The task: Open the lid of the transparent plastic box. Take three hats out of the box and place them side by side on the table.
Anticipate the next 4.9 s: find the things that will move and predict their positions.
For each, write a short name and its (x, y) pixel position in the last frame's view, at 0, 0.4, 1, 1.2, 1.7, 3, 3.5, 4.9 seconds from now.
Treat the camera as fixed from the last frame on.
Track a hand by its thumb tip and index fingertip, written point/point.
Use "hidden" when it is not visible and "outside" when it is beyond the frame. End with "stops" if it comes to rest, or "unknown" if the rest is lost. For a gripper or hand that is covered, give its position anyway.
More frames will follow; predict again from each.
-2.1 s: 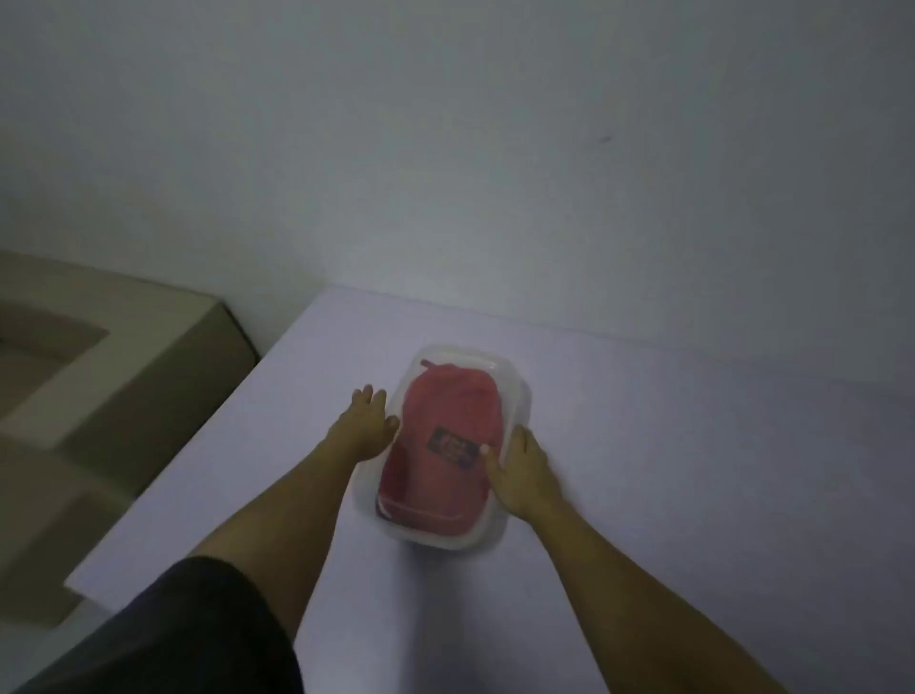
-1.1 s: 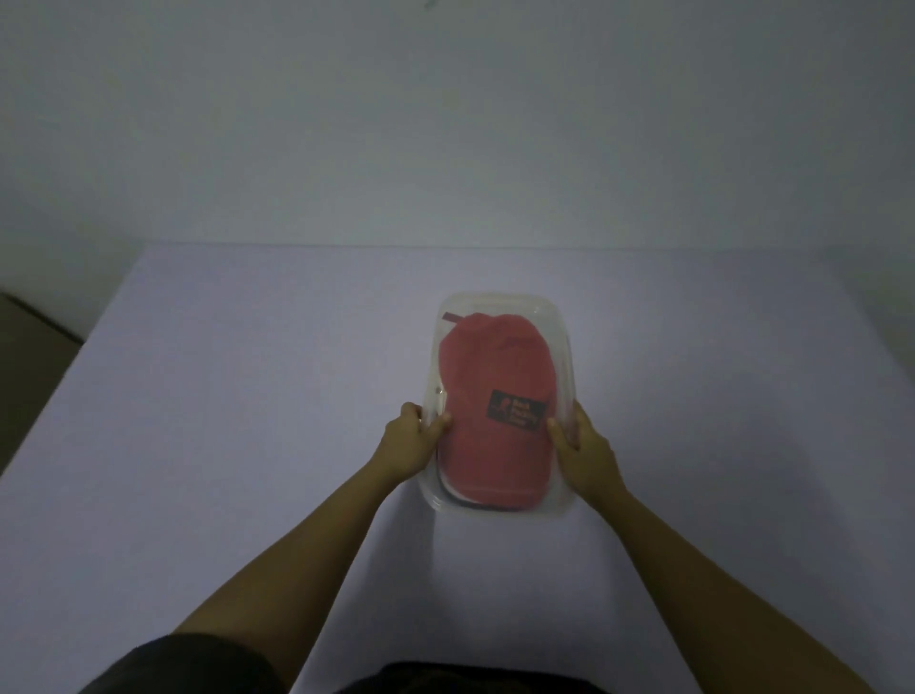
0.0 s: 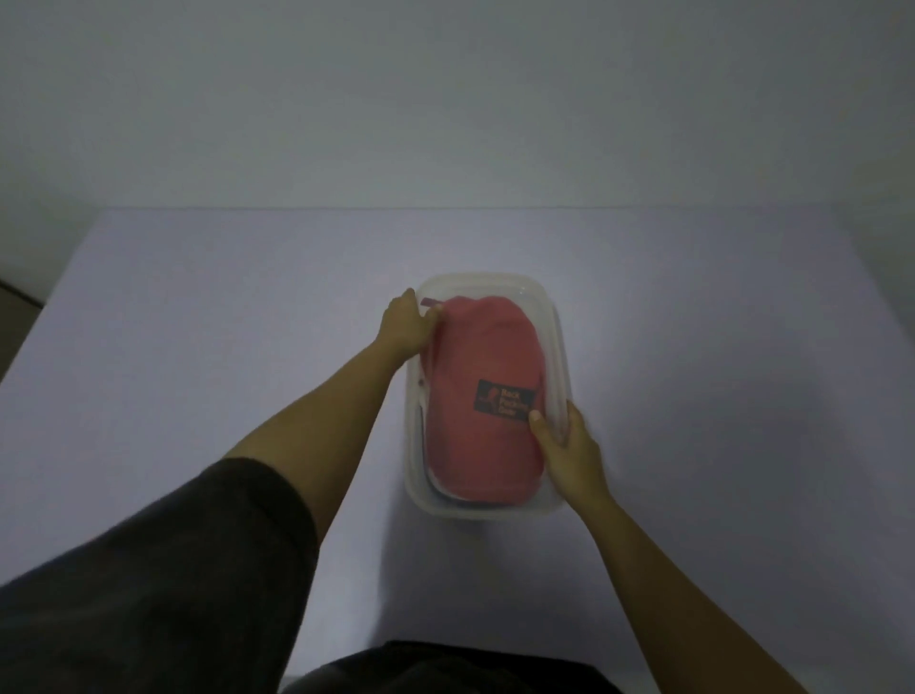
transparent plastic lid: (486, 393) (486, 391) (489, 387) (491, 388) (489, 389) (380, 350) (255, 411) (262, 415)
left hand: (439, 303)/(414, 301) (441, 308)/(415, 309) (438, 442)/(406, 439) (436, 455)/(403, 461) (433, 456)/(407, 496) (288, 397)/(270, 395) (160, 449)/(145, 448) (404, 390)/(405, 387)
right hand: (531, 411)/(561, 397) (534, 410)/(565, 397) (538, 409)/(567, 398) (540, 408)/(567, 397) (540, 410)/(567, 397) (434, 391)/(463, 343) (282, 441)/(319, 401) (505, 349)/(547, 339)

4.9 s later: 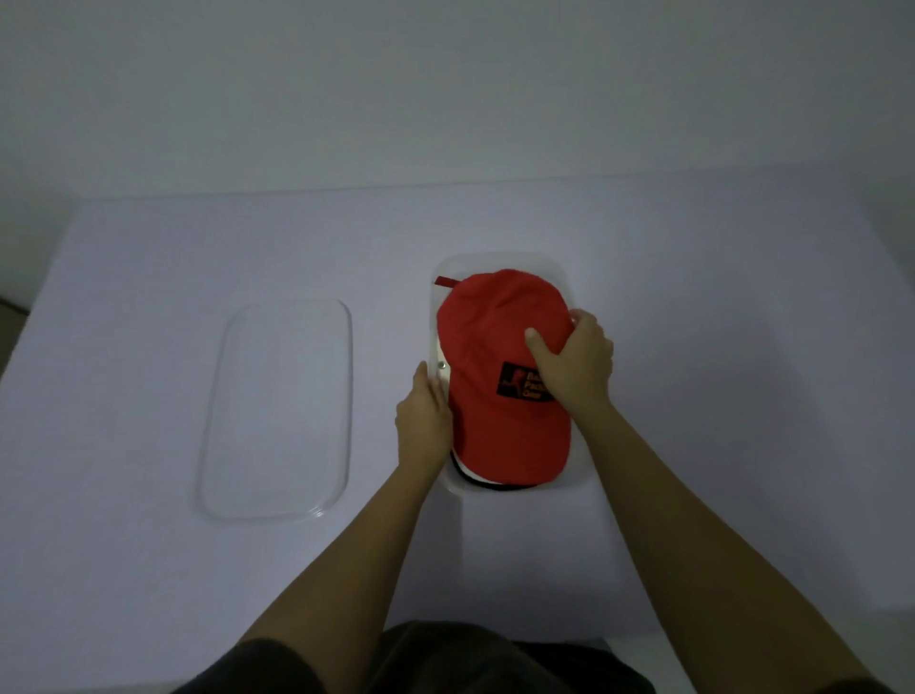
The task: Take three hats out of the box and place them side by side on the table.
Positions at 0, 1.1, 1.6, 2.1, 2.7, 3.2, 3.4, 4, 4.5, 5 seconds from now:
red cap with black patch: (506, 373) (688, 330) (664, 317) (668, 309) stops
white cap with colorful logo: (445, 375) (445, 375) (445, 375) (445, 375) (487, 394) (546, 335) (637, 314) (800, 363) (812, 358) (789, 340)
left hand: (430, 374)/(427, 371) (592, 321)/(569, 295) (605, 349)/(573, 321) (544, 317)/(510, 293) (459, 314)/(460, 327) (457, 317)/(422, 307) (459, 338)/(421, 324) (652, 353)/(619, 314) (752, 389)/(732, 347) (728, 395)/(719, 353)
right hand: (532, 326)/(571, 314) (762, 230)/(748, 264) (725, 246)/(725, 250) (616, 295)/(611, 284) (525, 335)/(520, 333) (631, 272)/(609, 285) (759, 249)/(732, 264) (907, 295)/(885, 313) (893, 311)/(903, 312) (778, 347)/(863, 317)

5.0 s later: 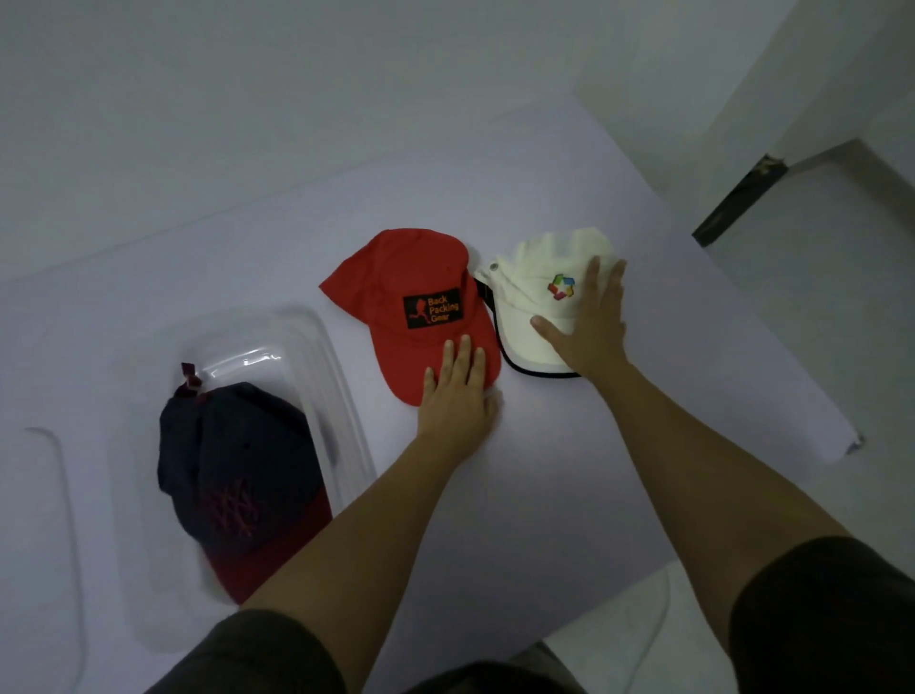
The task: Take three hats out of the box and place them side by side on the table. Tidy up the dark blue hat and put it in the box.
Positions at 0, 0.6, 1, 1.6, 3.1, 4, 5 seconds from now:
dark blue cap with maroon brim: (243, 486) (243, 486) (226, 498) (140, 517) (526, 448) (514, 484) (521, 507)
left hand: (491, 389)/(477, 343) (187, 383)/(143, 348) (125, 482)/(109, 463) (21, 422)/(70, 378) (447, 423)/(421, 421) (471, 499)/(469, 469) (440, 453)/(438, 430)
right hand: (530, 319)/(598, 262) (286, 345)/(306, 301) (214, 421)/(252, 397) (152, 368)/(155, 407) (599, 404)/(583, 421) (552, 465)/(579, 440) (620, 450)/(591, 443)

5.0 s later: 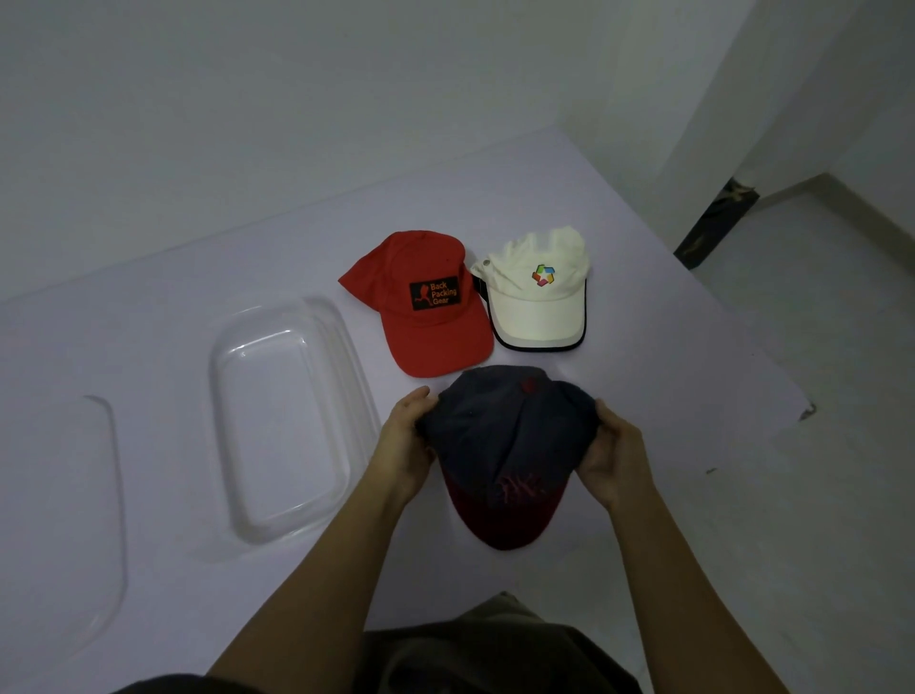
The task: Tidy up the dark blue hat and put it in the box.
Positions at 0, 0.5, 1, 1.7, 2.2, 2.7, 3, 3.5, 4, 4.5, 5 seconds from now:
dark blue cap with maroon brim: (508, 449) (510, 449) (505, 447) (490, 437) (483, 438) (476, 459) (470, 450) (466, 439) (476, 410) (368, 362) (216, 452)
left hand: (438, 401)/(438, 389) (452, 405)/(458, 395) (467, 419)/(447, 432) (453, 419)/(453, 411) (425, 422)/(448, 408) (456, 417)/(470, 406) (452, 415)/(468, 403) (450, 373)/(446, 370) (419, 382)/(425, 387) (275, 338)/(277, 346) (142, 447)/(151, 425)
right hand: (591, 401)/(566, 394) (593, 399)/(598, 384) (599, 401)/(613, 379) (529, 413)/(529, 400) (536, 381)/(536, 406) (535, 368)/(535, 392) (525, 367)/(507, 379) (532, 370)/(510, 385) (549, 355)/(522, 370) (412, 349)/(424, 308) (268, 434)/(321, 346)

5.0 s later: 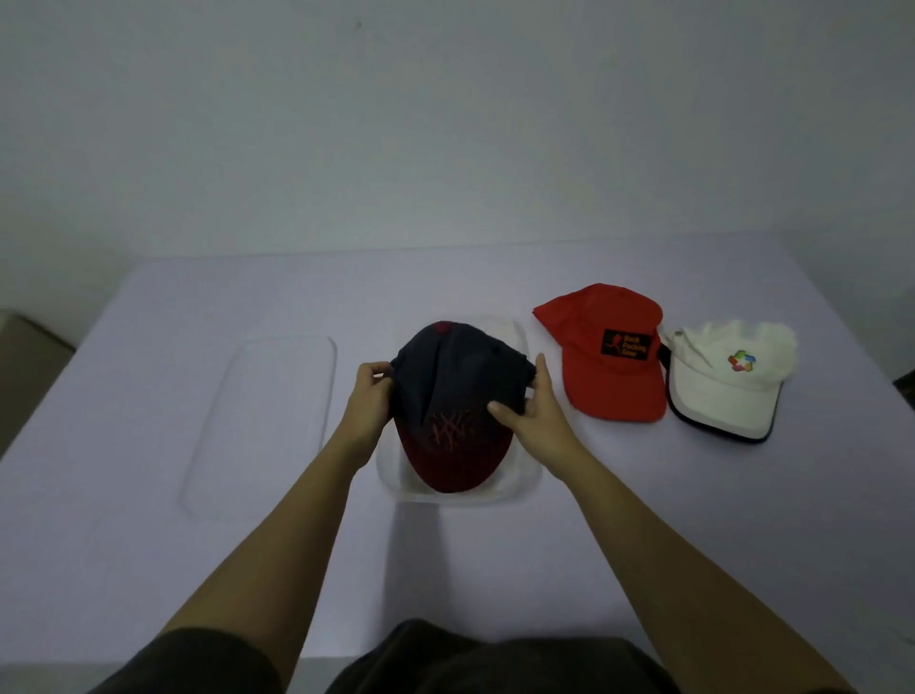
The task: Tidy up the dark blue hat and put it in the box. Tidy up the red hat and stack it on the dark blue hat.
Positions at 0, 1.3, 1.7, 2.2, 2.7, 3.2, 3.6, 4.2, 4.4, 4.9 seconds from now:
red cap with black patch: (609, 348) (609, 348) (609, 348) (609, 348) (609, 348) (609, 348) (609, 348) (598, 328) (613, 319) (623, 341)
dark blue cap with maroon brim: (456, 403) (451, 416) (449, 413) (449, 424) (448, 427) (461, 422) stops
left hand: (392, 381)/(398, 368) (410, 407)/(412, 390) (413, 385)/(412, 372) (421, 391)/(410, 378) (432, 391)/(406, 395) (459, 351)/(445, 333) (567, 378)/(558, 362) (570, 364)/(576, 349) (565, 364)/(577, 348) (559, 281)/(526, 244)
right hand: (486, 407)/(539, 354) (487, 423)/(504, 383) (475, 404)/(502, 354) (469, 405)/(486, 358) (473, 415)/(484, 368) (549, 381)/(562, 364) (645, 403)/(659, 432) (652, 377)/(638, 374) (691, 332)/(657, 333) (685, 309)/(674, 294)

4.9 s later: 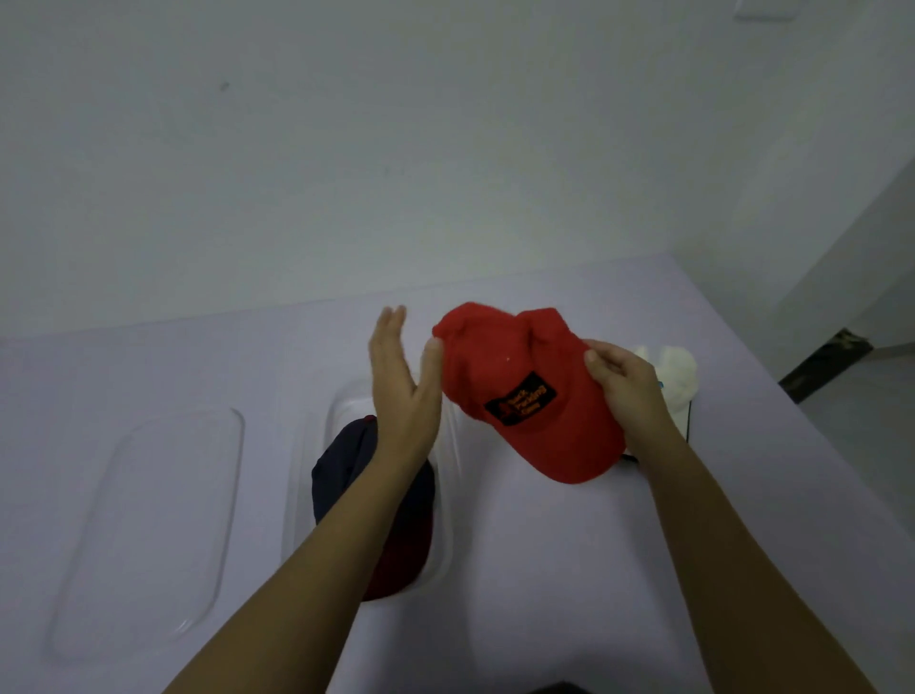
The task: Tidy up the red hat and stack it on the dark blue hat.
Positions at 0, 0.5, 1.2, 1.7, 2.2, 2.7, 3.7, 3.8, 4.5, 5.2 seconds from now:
red cap with black patch: (532, 391) (526, 408) (528, 430) (502, 451) (500, 464) (521, 443) (526, 449) (521, 446) (476, 463) (295, 328)
left hand: (451, 346)/(417, 308) (508, 412)/(469, 329) (487, 411)/(457, 400) (477, 365)/(479, 370) (496, 367)/(496, 372) (458, 342)/(451, 330) (482, 392)/(491, 372) (469, 385)/(485, 377) (444, 424)/(451, 390) (252, 316)/(257, 295)
right hand: (584, 354)/(573, 339) (549, 364)/(539, 363) (560, 389)/(551, 352) (530, 387)/(528, 416) (523, 394)/(519, 417) (570, 371)/(579, 399) (567, 360)/(566, 374) (568, 359)/(559, 370) (480, 388)/(475, 368) (357, 463)/(390, 420)

